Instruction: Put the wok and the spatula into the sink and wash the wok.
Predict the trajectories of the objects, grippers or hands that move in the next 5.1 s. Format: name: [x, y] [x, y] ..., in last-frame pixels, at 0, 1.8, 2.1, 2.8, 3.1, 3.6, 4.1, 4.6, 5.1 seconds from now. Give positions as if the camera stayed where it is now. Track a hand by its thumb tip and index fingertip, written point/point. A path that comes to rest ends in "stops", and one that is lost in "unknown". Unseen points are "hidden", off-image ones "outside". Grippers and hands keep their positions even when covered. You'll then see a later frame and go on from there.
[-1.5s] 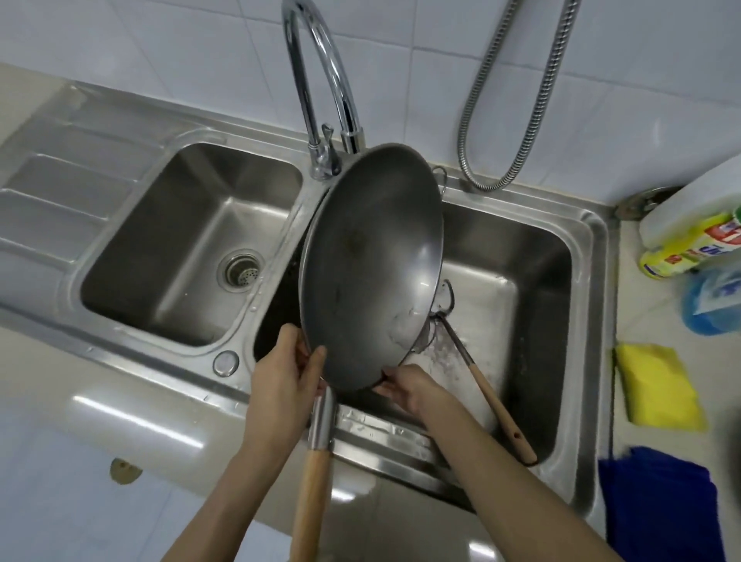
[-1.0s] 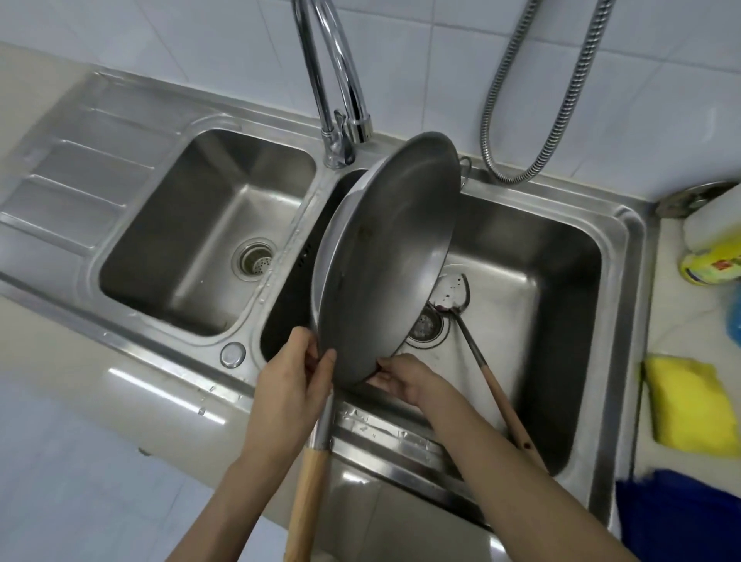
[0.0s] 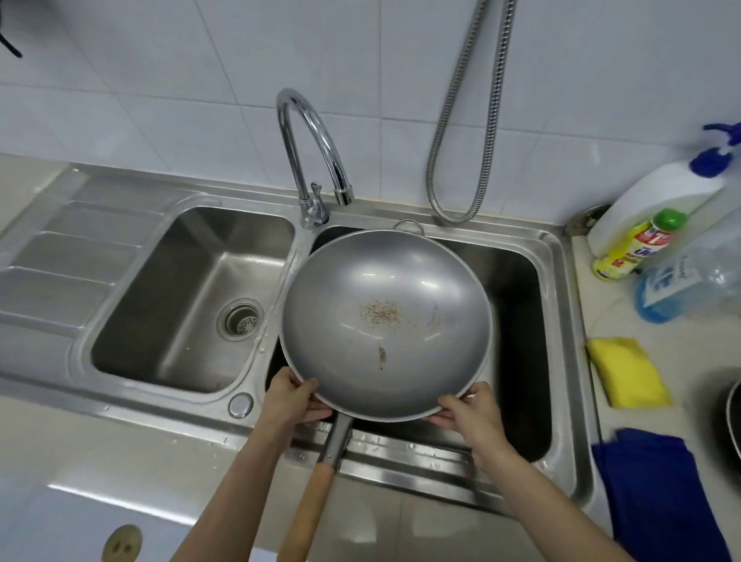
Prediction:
chrome faucet lever: [316, 198] [305, 222] [306, 215] [311, 215] [311, 215] [311, 215] [311, 215] [311, 215] [305, 212]
left hand: [314, 381]/[308, 382] [310, 380]/[302, 374] [311, 378]/[304, 371] stops
right hand: [441, 399]/[454, 391] [302, 229]/[303, 225] [317, 224]/[308, 217] [340, 388]/[336, 356] [416, 349]/[431, 316] [364, 356]/[383, 315] [362, 390]/[363, 355] [449, 356]/[444, 332] [298, 215]/[293, 199]

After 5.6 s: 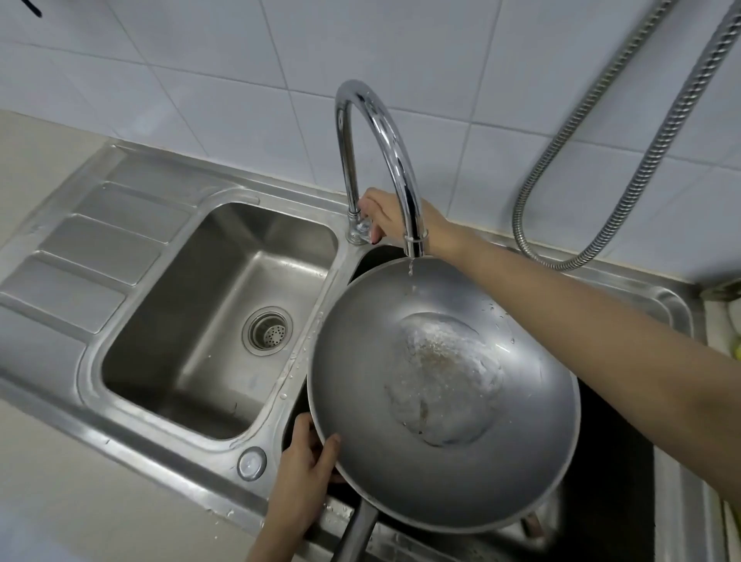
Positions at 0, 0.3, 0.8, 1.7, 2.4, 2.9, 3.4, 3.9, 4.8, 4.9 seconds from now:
steel wok with wooden handle: [443, 394] [438, 394] [435, 389] [417, 355] [431, 395] [451, 393] [454, 397] [456, 396] [461, 391] [465, 391]
dark blue cloth: outside outside outside outside outside outside outside [481, 404] [362, 350] [405, 310]
left hand: [334, 438]/[331, 427] [336, 440]/[333, 432] [338, 439]/[334, 407] [355, 463]/[340, 401] [327, 443]/[331, 409] [357, 435]/[357, 430] [352, 438]/[352, 427] [353, 434]/[352, 418] [347, 426]/[355, 404] [347, 423]/[357, 409]
right hand: [359, 215]/[366, 222] [441, 238]/[435, 234] [541, 486]/[520, 498] [422, 442]/[410, 444] [502, 502]/[498, 502] outside outside [483, 425]/[486, 402] [367, 371]/[364, 329] [403, 331]/[404, 291]

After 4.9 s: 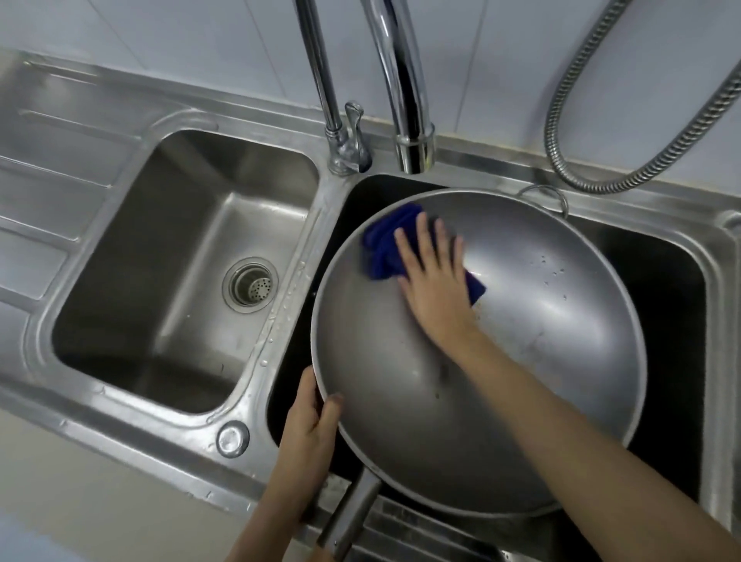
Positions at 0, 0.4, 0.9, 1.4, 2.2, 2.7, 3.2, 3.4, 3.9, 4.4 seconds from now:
steel wok with wooden handle: [478, 348] [472, 363] [476, 371] [451, 339] [447, 336] [455, 339] [451, 343] [447, 334] [454, 337] [453, 342]
dark blue cloth: [405, 253] [571, 320] [443, 456] [388, 358] [381, 416] [493, 282] [487, 458] [402, 432] [478, 241] [471, 455]
left hand: [340, 390]/[350, 374] [343, 399]/[351, 377] [341, 395]/[349, 379] [325, 388]/[332, 371] [319, 374]/[328, 356] [324, 376]/[335, 363] [325, 375]/[332, 360] [324, 375]/[330, 356] [329, 375]/[335, 364] [327, 380]/[334, 370]
right hand: [402, 279]/[402, 231] [585, 345]/[550, 299] [446, 483]/[414, 444] [400, 372]/[376, 344] [378, 437]/[358, 387] [505, 301]/[464, 256] [480, 466]/[434, 428] [397, 441]/[368, 396] [499, 257]/[470, 214] [473, 459]/[438, 429]

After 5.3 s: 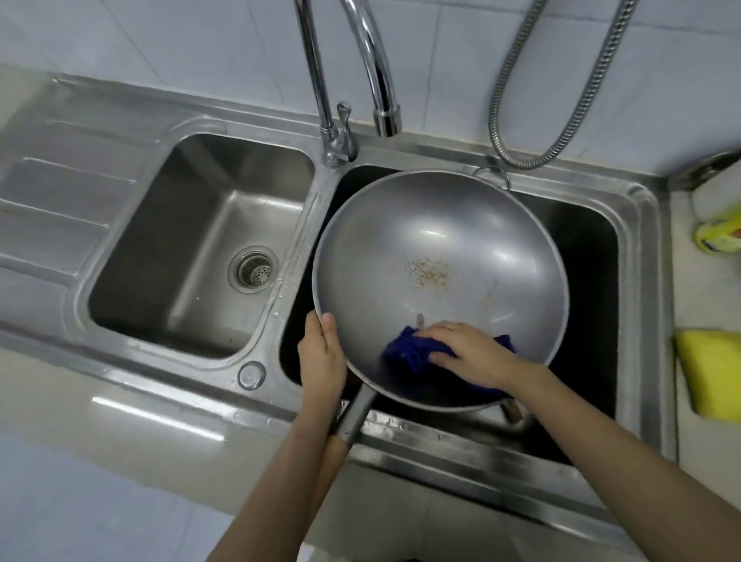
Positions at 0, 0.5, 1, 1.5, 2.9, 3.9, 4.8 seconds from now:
steel wok with wooden handle: [440, 290] [423, 288] [433, 293] [440, 301] hidden hidden hidden
dark blue cloth: [431, 355] [687, 431] [726, 506] stops
left hand: [325, 314]/[333, 328] [324, 316]/[325, 329] [329, 319]/[332, 329] [337, 461]/[321, 447] unknown
right hand: [429, 355]/[412, 333] [694, 442]/[690, 399] [568, 408]/[599, 376] [520, 357]/[523, 340] unknown

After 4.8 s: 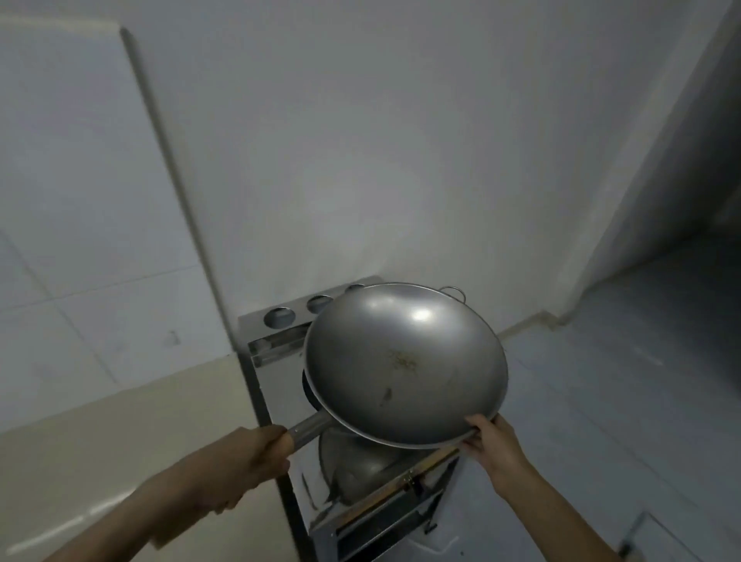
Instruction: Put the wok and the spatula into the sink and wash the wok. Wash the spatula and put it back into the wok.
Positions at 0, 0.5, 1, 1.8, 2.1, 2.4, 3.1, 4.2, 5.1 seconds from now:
steel wok with wooden handle: [405, 365] [382, 338] [381, 337] [382, 339] [377, 337] [375, 337] [379, 337] [370, 373] hidden
left hand: [291, 456]/[287, 456] [348, 448]/[341, 452] [383, 434]/[379, 445] [430, 424]/[411, 426] [426, 429]/[402, 422] [428, 439]/[400, 428] [422, 442]/[399, 432] outside unknown
right hand: [465, 415]/[470, 404] [432, 358]/[428, 354] [423, 350]/[416, 347] [415, 326]/[410, 332] [417, 333]/[408, 333] [416, 332]/[411, 333] [423, 332]/[413, 332] outside unknown

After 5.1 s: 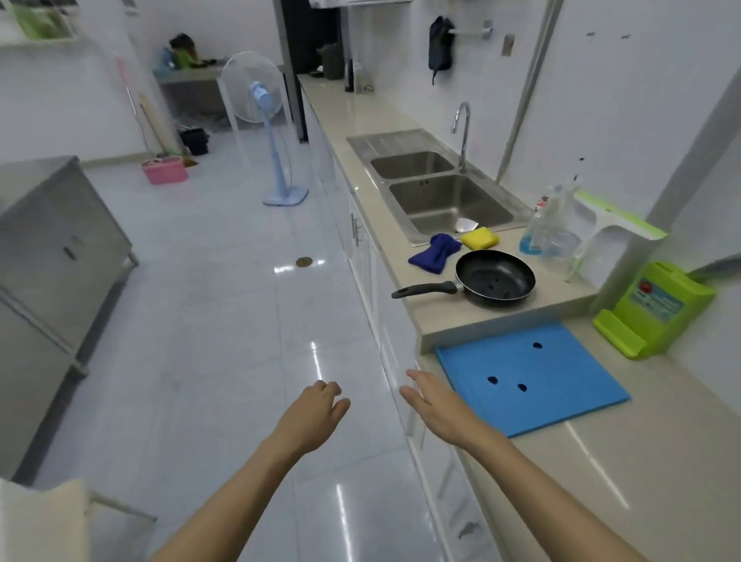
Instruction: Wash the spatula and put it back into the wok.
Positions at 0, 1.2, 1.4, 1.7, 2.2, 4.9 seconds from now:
metal spatula with wooden handle: [465, 226] [465, 226] [465, 226] [465, 226] [449, 235] [420, 150]
left hand: [346, 397]/[340, 388] [410, 204]/[412, 207] [420, 217]/[424, 221] [426, 230]/[424, 233] [436, 261]/[431, 267] [401, 154]/[403, 154]
right hand: [403, 383]/[408, 367] [422, 236]/[432, 247] [422, 239]/[433, 245] [424, 236]/[435, 242] [426, 238]/[436, 242] [455, 145]/[459, 146]

